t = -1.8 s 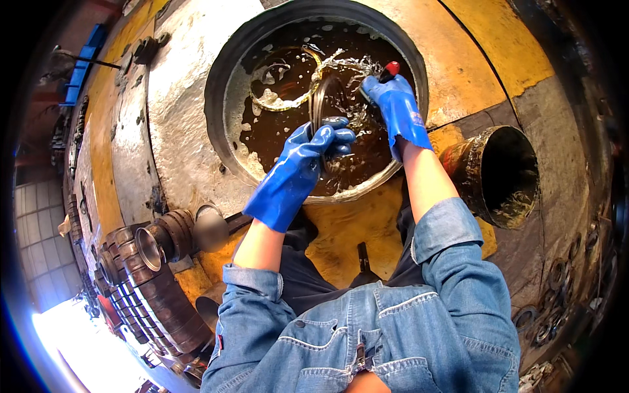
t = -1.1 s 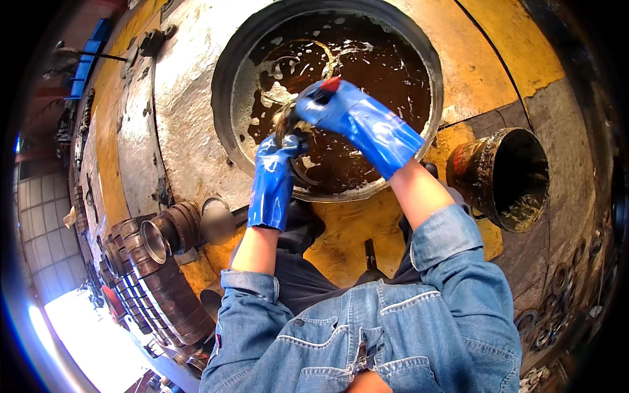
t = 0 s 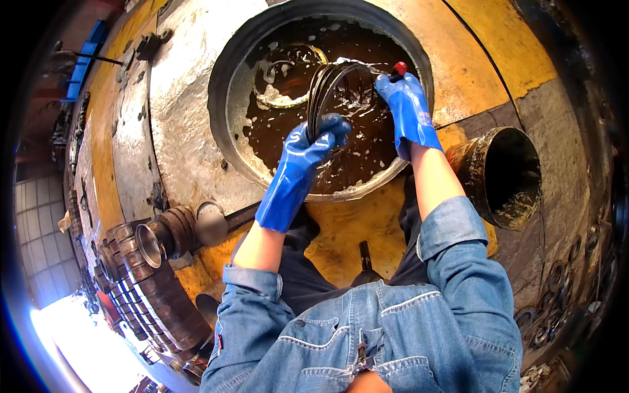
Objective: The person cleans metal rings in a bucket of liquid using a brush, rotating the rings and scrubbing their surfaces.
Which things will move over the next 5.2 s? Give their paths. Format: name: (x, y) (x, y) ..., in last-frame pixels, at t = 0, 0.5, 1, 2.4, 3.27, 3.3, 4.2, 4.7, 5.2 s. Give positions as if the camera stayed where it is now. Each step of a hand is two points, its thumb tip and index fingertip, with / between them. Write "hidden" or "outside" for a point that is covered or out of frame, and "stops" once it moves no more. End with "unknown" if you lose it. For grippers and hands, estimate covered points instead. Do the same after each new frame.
bunch of thin metal rings: (336, 98) (305, 146) (306, 148) (305, 150) (319, 140) (319, 141) (304, 153) (306, 152) (329, 119)
brush with red-tipped black handle: (387, 83) (326, 88) (325, 85) (308, 102) (354, 93) (356, 93) (306, 106) (312, 100) (370, 87)
left hand: (331, 130)/(336, 118) (285, 135)/(294, 132) (298, 136)/(300, 128) (289, 135)/(295, 133) (305, 134)/(311, 129) (308, 134)/(314, 129) (289, 140)/(296, 133) (298, 139)/(300, 128) (319, 125)/(330, 120)
right hand: (379, 78)/(393, 86) (308, 89)/(308, 100) (299, 104)/(304, 109) (294, 116)/(303, 120) (345, 95)/(354, 99) (346, 98)/(355, 100) (293, 116)/(302, 122) (298, 108)/(303, 111) (356, 88)/(364, 92)

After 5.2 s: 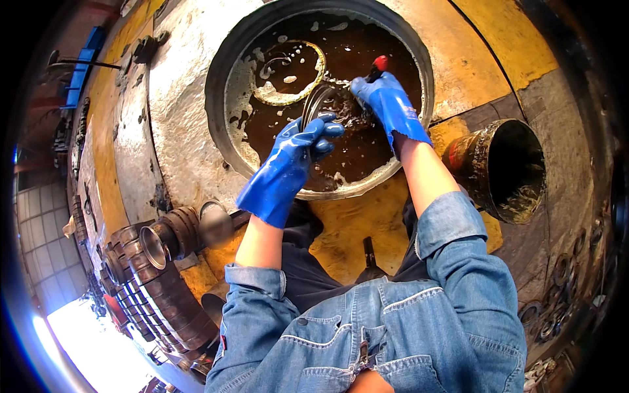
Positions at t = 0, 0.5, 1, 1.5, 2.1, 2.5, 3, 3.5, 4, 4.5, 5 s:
bunch of thin metal rings: (327, 116) (308, 141) (304, 142) (312, 140) (321, 113) (302, 151) (305, 151) (312, 145) (306, 146) (307, 148) (325, 102)
brush with red-tipped black handle: (369, 82) (355, 78) (336, 81) (353, 87) (388, 76) (303, 106) (305, 106) (354, 94) (304, 107) (309, 98) (388, 72)
left hand: (317, 122)/(328, 117) (288, 130)/(298, 129) (289, 144)/(291, 133) (294, 135)/(296, 127) (318, 121)/(329, 119) (288, 134)/(294, 131) (293, 137)/(300, 131) (292, 134)/(302, 135) (290, 132)/(293, 127) (292, 134)/(294, 127) (327, 122)/(334, 112)
right hand: (354, 83)/(363, 87) (341, 82)/(346, 89) (319, 92)/(320, 96) (342, 93)/(350, 98) (379, 75)/(387, 83) (285, 118)/(294, 126) (291, 113)/(304, 117) (348, 98)/(361, 98) (298, 115)/(298, 115) (294, 108)/(305, 114) (380, 71)/(386, 76)

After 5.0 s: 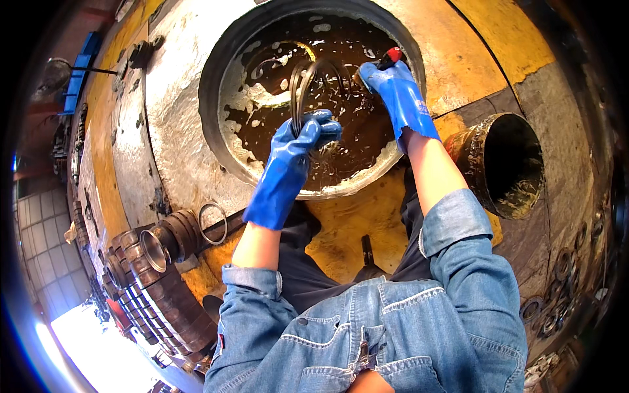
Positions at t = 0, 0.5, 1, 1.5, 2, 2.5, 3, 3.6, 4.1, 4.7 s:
bunch of thin metal rings: (314, 102) (301, 141) (297, 148) (311, 136) (315, 113) (302, 142) (304, 140) (316, 95) (298, 145) (304, 137)
brush with red-tipped black handle: (378, 70) (330, 78) (297, 94) (352, 85) (386, 71) (317, 82) (327, 77) (387, 69) (303, 94) (327, 76)
left hand: (317, 123)/(325, 112) (280, 130)/(290, 129) (283, 135)/(287, 126) (295, 131)/(305, 126) (305, 118)/(319, 114) (285, 132)/(290, 128) (288, 135)/(293, 129) (329, 134)/(329, 115) (287, 132)/(291, 125) (293, 132)/(295, 124)
right hand: (370, 69)/(377, 74) (315, 78)/(309, 95) (279, 107)/(281, 111) (342, 92)/(352, 94) (374, 71)/(382, 77) (301, 95)/(311, 97) (312, 94)/(317, 97) (377, 69)/(384, 74) (295, 97)/(298, 104) (313, 89)/(316, 94)

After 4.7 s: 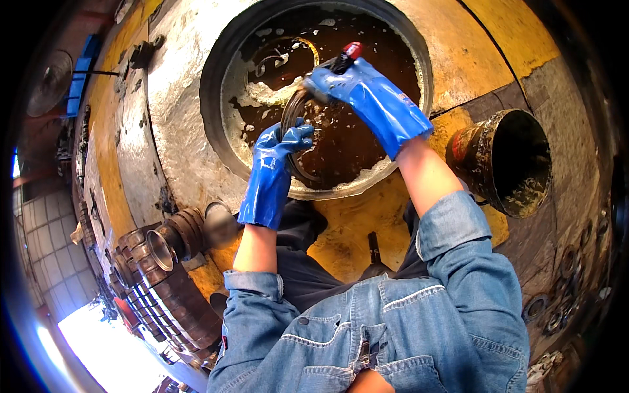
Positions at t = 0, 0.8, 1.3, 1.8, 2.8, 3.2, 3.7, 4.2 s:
bunch of thin metal rings: (310, 135) (325, 126) (313, 131) (313, 132) (290, 105) (289, 101) (321, 133) (355, 108)
brush with red-tipped black handle: (332, 72) (385, 68) (346, 71) (353, 68) (317, 116) (322, 125) (347, 103) (388, 63)
left hand: (298, 129)/(301, 121) (304, 111)/(326, 116) (297, 129)/(299, 123) (302, 130)/(304, 122) (267, 111)/(290, 104) (265, 110)/(293, 102) (298, 119)/(316, 123) (317, 121)/(315, 113)
right hand: (318, 85)/(321, 90) (373, 70)/(382, 74) (324, 76)/(331, 82) (337, 75)/(341, 83) (304, 127)/(313, 129) (299, 134)/(302, 133) (345, 110)/(351, 104) (379, 61)/(376, 58)

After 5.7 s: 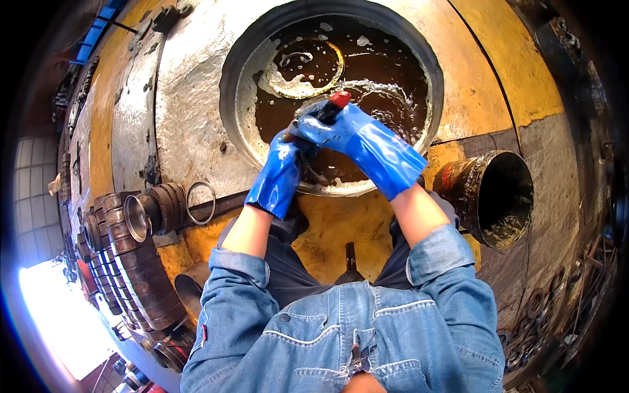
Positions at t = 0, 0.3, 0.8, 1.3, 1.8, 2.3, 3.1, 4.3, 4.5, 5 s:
bunch of thin metal rings: (314, 152) (329, 135) (328, 135) (318, 145) (322, 142) (327, 141) (340, 139) (336, 137) (357, 115) (319, 140)
brush with red-tipped black handle: (319, 116) (369, 91) (381, 98) (316, 126) (339, 171) (339, 101) (371, 120) (380, 100) (401, 93) (349, 94)
left hand: (311, 134)/(316, 123) (316, 135)/(318, 124) (320, 132)/(320, 121) (291, 108)/(317, 113) (309, 124)/(321, 123) (294, 107)/(322, 116) (325, 117)/(337, 122) (325, 122)/(330, 119) (344, 122)/(353, 120) (305, 124)/(313, 125)
right hand: (300, 125)/(303, 124) (353, 93)/(357, 104) (370, 93)/(376, 101) (308, 131)/(310, 126) (339, 185)/(341, 177) (323, 103)/(323, 106) (369, 128)/(378, 124) (371, 102)/(381, 106) (393, 93)/(400, 99) (334, 100)/(338, 115)

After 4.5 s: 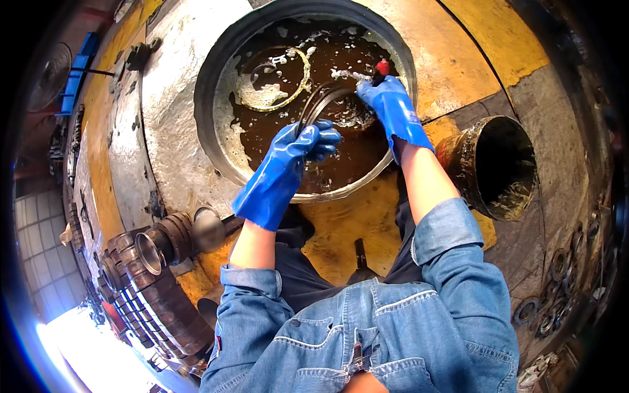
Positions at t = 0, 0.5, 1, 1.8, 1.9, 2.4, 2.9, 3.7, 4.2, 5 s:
bunch of thin metal rings: (329, 116) (301, 148) (298, 155) (310, 140) (313, 140) (313, 135) (302, 142) (304, 141) (303, 144) (319, 103)
brush with red-tipped black handle: (374, 82) (315, 96) (297, 110) (351, 89) (358, 93) (378, 79) (323, 85) (351, 97) (322, 88) (369, 87)
left hand: (317, 126)/(328, 121) (283, 136)/(292, 133) (287, 142)/(293, 133) (295, 131)/(303, 127) (304, 128)/(316, 126) (299, 125)/(315, 126) (288, 143)/(292, 136) (291, 139)/(293, 131) (293, 147)/(295, 134) (321, 132)/(328, 120)
right hand: (365, 83)/(376, 87) (301, 107)/(309, 120) (286, 115)/(294, 120) (343, 91)/(348, 97) (351, 96)/(361, 99) (367, 82)/(372, 87) (296, 98)/(307, 102) (346, 98)/(356, 98) (313, 100)/(319, 104) (365, 88)/(375, 88)

